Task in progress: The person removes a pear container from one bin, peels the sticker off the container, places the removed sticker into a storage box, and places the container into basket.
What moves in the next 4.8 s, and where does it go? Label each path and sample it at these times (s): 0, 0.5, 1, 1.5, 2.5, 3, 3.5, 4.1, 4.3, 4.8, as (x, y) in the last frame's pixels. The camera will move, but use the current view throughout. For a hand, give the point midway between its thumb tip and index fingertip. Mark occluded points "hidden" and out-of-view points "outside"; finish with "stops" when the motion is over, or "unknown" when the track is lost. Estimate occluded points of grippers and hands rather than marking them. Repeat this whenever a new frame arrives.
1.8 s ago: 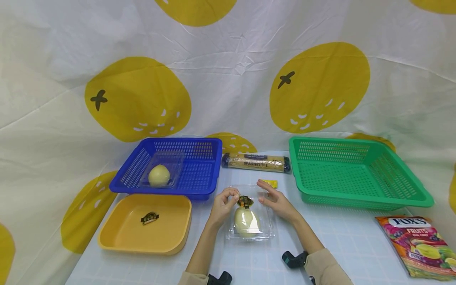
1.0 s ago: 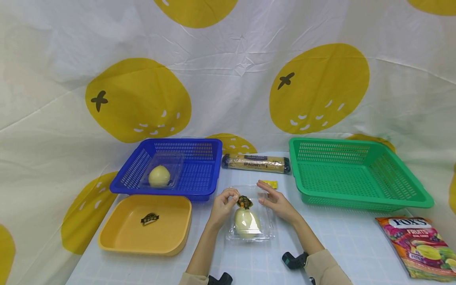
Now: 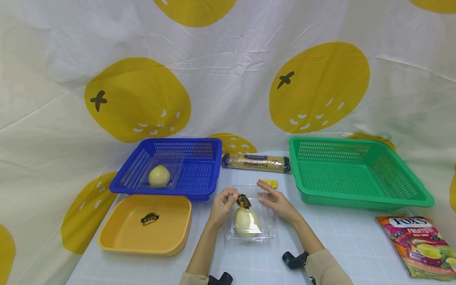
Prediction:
black and gold sticker: (244, 201) (238, 201) (234, 203) (201, 206) (169, 216) (174, 222) (174, 222) (171, 216) stops
left hand: (236, 199) (232, 199) (227, 200) (194, 205) (162, 217) (167, 223) (169, 225) (166, 221) stops

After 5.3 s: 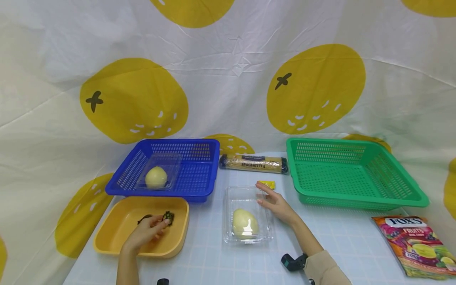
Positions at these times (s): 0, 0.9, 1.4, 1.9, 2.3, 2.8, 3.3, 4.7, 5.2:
clear plastic container with pear: (248, 214) (248, 214) (249, 214) (248, 214) (248, 214) (248, 214) (248, 216) (234, 185) (216, 164)
left hand: (163, 222) (162, 222) (159, 215) (164, 208) (203, 210) (226, 214) (228, 218) (208, 195) (191, 173)
right hand: (257, 194) (257, 194) (257, 195) (257, 194) (257, 194) (258, 194) (265, 201) (254, 183) (234, 162)

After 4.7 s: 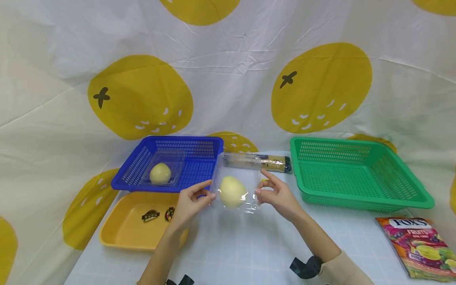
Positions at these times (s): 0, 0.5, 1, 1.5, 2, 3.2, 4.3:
clear plastic container with pear: (237, 182) (220, 161) (205, 154) (198, 152) (194, 158) (196, 164) (197, 164)
left hand: (212, 192) (195, 169) (184, 160) (176, 159) (171, 165) (174, 165) (177, 165)
right hand: (257, 181) (238, 159) (222, 154) (212, 154) (206, 162) (198, 166) (216, 164)

